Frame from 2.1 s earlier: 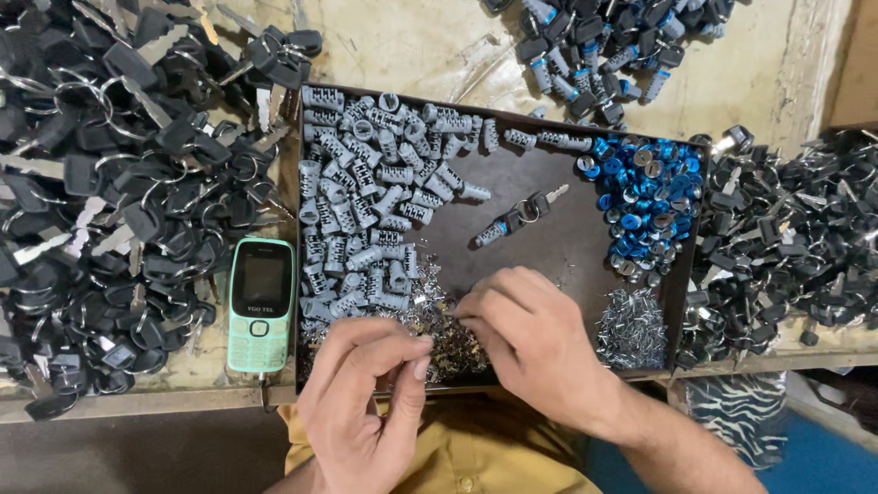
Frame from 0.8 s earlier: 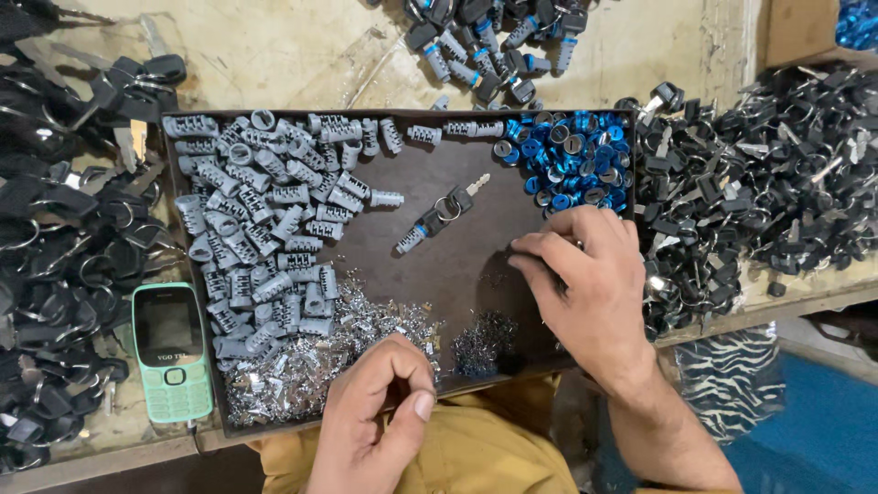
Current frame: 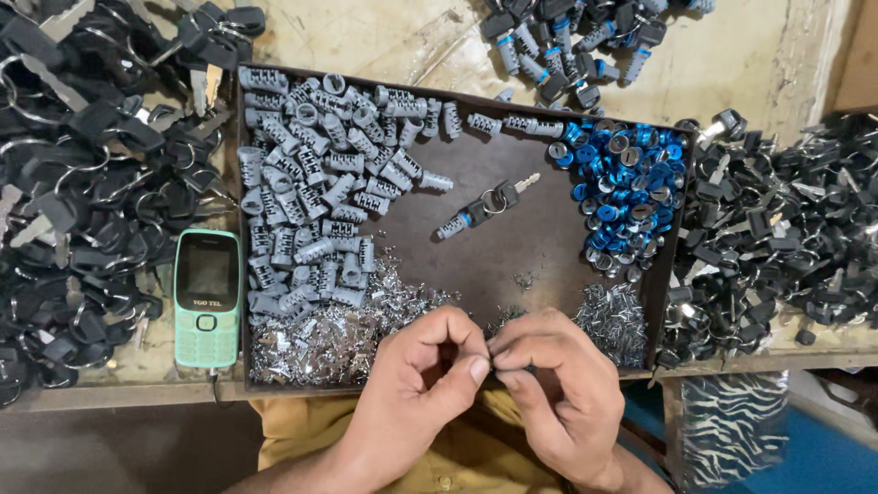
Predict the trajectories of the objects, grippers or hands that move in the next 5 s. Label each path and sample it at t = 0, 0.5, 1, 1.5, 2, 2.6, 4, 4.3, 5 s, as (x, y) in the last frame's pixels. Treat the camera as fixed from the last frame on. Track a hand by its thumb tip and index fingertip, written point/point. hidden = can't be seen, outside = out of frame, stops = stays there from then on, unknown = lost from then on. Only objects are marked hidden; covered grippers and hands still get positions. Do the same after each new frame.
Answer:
grey slotted lock cylinder: (436, 181) (436, 181) (436, 181) (436, 181) (436, 181) (436, 181) hidden (377, 171) (486, 365)
left hand: (483, 366)/(475, 368) (483, 387)/(475, 392) (479, 371)/(471, 373) (484, 380)/(481, 379) (535, 403)/(531, 402) (523, 385)/(520, 392) (387, 350)/(380, 357) (355, 345)/(343, 351) (474, 375)/(461, 375)
right hand: (500, 363)/(507, 355) (503, 386)/(507, 377) (549, 337)/(558, 315) (662, 359)/(662, 342) (691, 395)/(679, 395) (543, 401)/(563, 392) (383, 241)/(377, 205) (325, 189)/(286, 141) (504, 370)/(494, 349)

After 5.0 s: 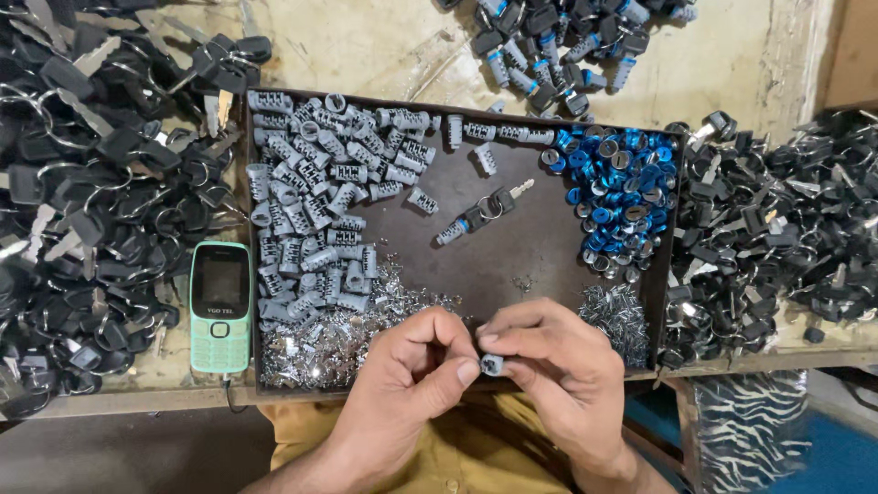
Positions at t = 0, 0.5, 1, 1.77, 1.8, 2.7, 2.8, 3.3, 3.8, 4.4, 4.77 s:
black keys on a ring with a grey and blue lock cylinder: (484, 211) (484, 211) (484, 211) (484, 211) (484, 211) (484, 211) (484, 211) (484, 211) (493, 275) (489, 383) (482, 356)
grey slotted lock cylinder: (491, 365) (486, 373) (490, 370) (438, 367) (436, 367) (491, 353) (489, 360) (456, 339) (415, 322) (430, 343) (440, 356)
shiny blue lock cap: hidden hidden hidden hidden hidden (510, 336) (509, 346) (471, 331) (417, 308) (449, 334) (471, 351)
left hand: (474, 368)/(461, 369) (481, 381)/(459, 373) (478, 371)/(466, 376) (434, 353)/(432, 342) (431, 355)/(431, 342) (498, 353)/(491, 342) (499, 355)/(495, 346) (470, 336)/(468, 324) (416, 322)/(418, 301) (459, 394)/(485, 368) (469, 357)/(467, 331)
right hand: (504, 364)/(492, 343) (504, 366)/(498, 345) (501, 373)/(500, 350) (564, 205)/(563, 183) (561, 207)/(557, 186) (514, 350)/(511, 322) (512, 357)/(504, 329) (487, 379)/(493, 309) (487, 281)/(493, 240) (500, 390)/(517, 369) (492, 357)/(467, 315)

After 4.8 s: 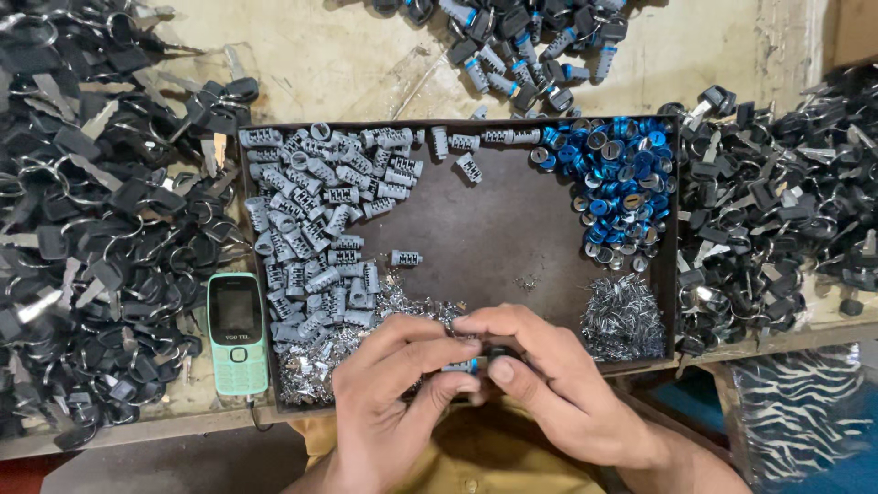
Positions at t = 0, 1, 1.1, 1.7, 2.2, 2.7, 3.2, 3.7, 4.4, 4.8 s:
black keys on a ring with a grey and blue lock cylinder: (499, 362) (533, 385) (537, 380) (495, 358) hidden hidden hidden hidden hidden hidden
grey slotted lock cylinder: (456, 366) (478, 379) (462, 367) (445, 360) hidden hidden hidden hidden hidden hidden
shiny blue lock cap: (473, 365) (490, 384) (474, 373) (466, 358) hidden hidden hidden hidden hidden hidden
left hand: (473, 371)/(468, 346) (475, 379)/(490, 378) (461, 371)/(474, 362) (465, 380)/(451, 342) (395, 398)/(397, 380) (363, 411)/(368, 403) (422, 398)/(407, 379) (477, 416)/(472, 412) (488, 369)/(486, 367) (508, 378)/(503, 384)
right hand: (497, 369)/(469, 329) (476, 426)/(504, 358) (493, 408)/(498, 353) (474, 399)/(455, 319) (436, 360)/(420, 313) (426, 380)/(407, 370) (451, 391)/(444, 383) (487, 429)/(496, 406) (570, 276)/(579, 270) (529, 380)/(532, 373)

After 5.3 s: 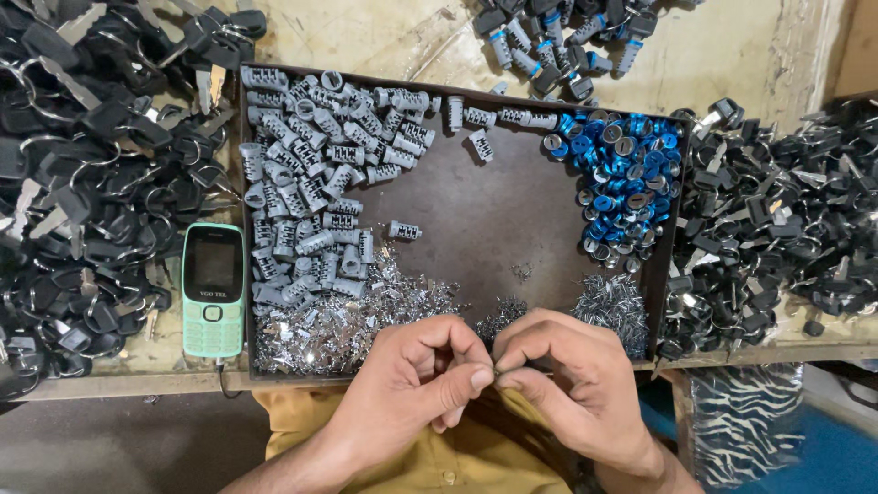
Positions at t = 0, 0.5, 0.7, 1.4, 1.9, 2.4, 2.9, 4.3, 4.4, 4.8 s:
left hand: (485, 375)/(479, 379) (410, 337)/(406, 337) (415, 344)/(411, 344) (420, 357)/(417, 357) (457, 352)/(450, 351) (487, 357)/(486, 365) (476, 348)/(471, 355) (439, 354)/(434, 352) (444, 354)/(439, 352) (421, 341)/(420, 335)
right hand: (504, 374)/(508, 364) (558, 308)/(564, 290) (542, 347)/(543, 326) (556, 275)/(559, 262) (551, 286)/(555, 275) (507, 356)/(518, 345) (496, 350)/(499, 337) (670, 311)/(665, 334) (659, 304)/(662, 327) (653, 320)/(659, 332)

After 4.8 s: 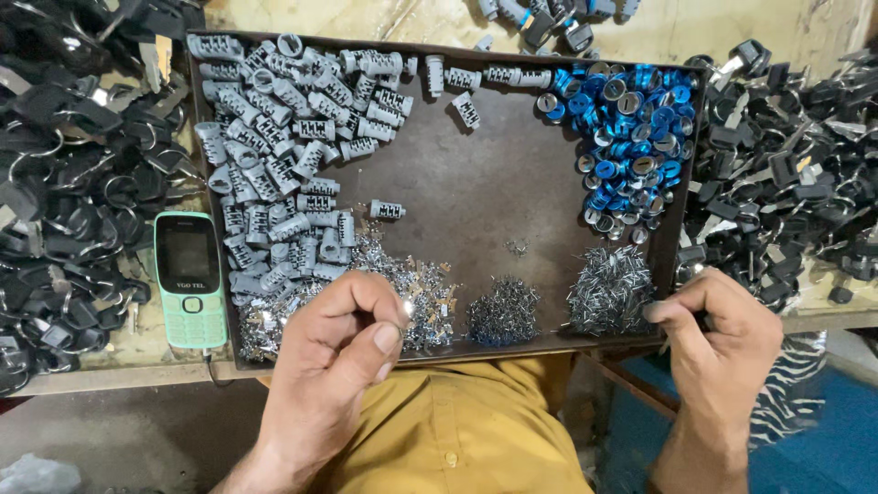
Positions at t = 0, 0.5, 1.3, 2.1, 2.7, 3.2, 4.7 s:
grey slotted lock cylinder: (387, 210) (387, 210) (387, 210) (387, 210) (387, 210) (355, 179) (469, 309)
left hand: (391, 334)/(392, 326) (382, 330)/(382, 328) (447, 358)/(439, 355) (473, 333)/(474, 340) (463, 325)/(457, 329) (346, 318)/(340, 327) (440, 329)/(447, 304)
right hand: (655, 297)/(661, 311) (640, 303)/(651, 278) (673, 313)/(669, 294) (491, 348)/(512, 341) (476, 327)/(491, 312) (330, 197)/(309, 160) (446, 321)/(477, 286)

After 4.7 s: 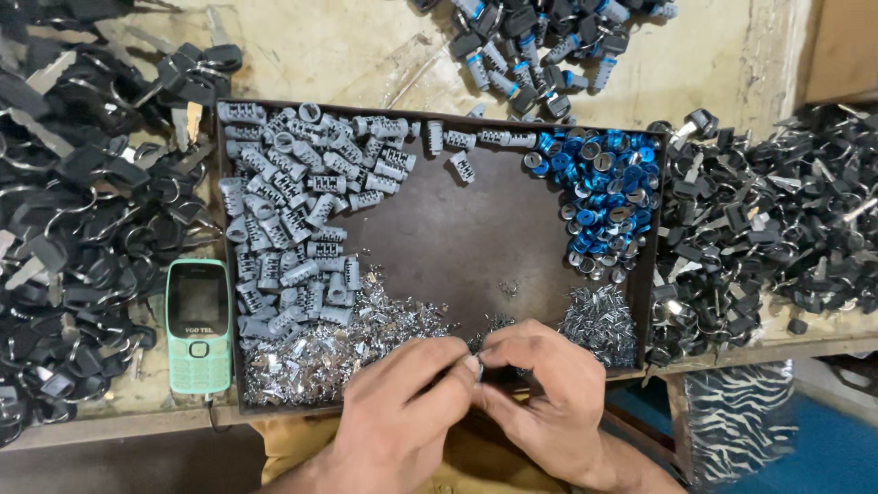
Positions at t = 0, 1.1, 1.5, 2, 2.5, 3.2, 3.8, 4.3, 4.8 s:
grey slotted lock cylinder: (476, 365) (477, 368) (477, 370) (465, 375) (444, 365) (436, 356) (435, 360) (450, 369) (448, 359)
shiny blue lock cap: hidden (541, 148) (488, 364) (473, 380) (471, 370) (465, 360) (461, 366) (481, 366) (471, 365)
black-headed keys on a ring: hidden hidden hidden hidden hidden (824, 225) (830, 240) outside (867, 307)
left hand: (460, 392)/(468, 370) (444, 406)/(443, 394) (473, 391)/(467, 382) (473, 387)/(458, 351) (466, 376)/(475, 357) (459, 367)/(468, 347) (455, 369)/(463, 354) (477, 370)/(485, 356) (463, 370)/(474, 356)
right hand: (463, 382)/(492, 350) (539, 185)/(538, 168) (492, 382)/(481, 348) (487, 414)/(477, 373) (566, 340)/(588, 304) (830, 229)/(835, 204) (820, 239)/(847, 244) outside outside

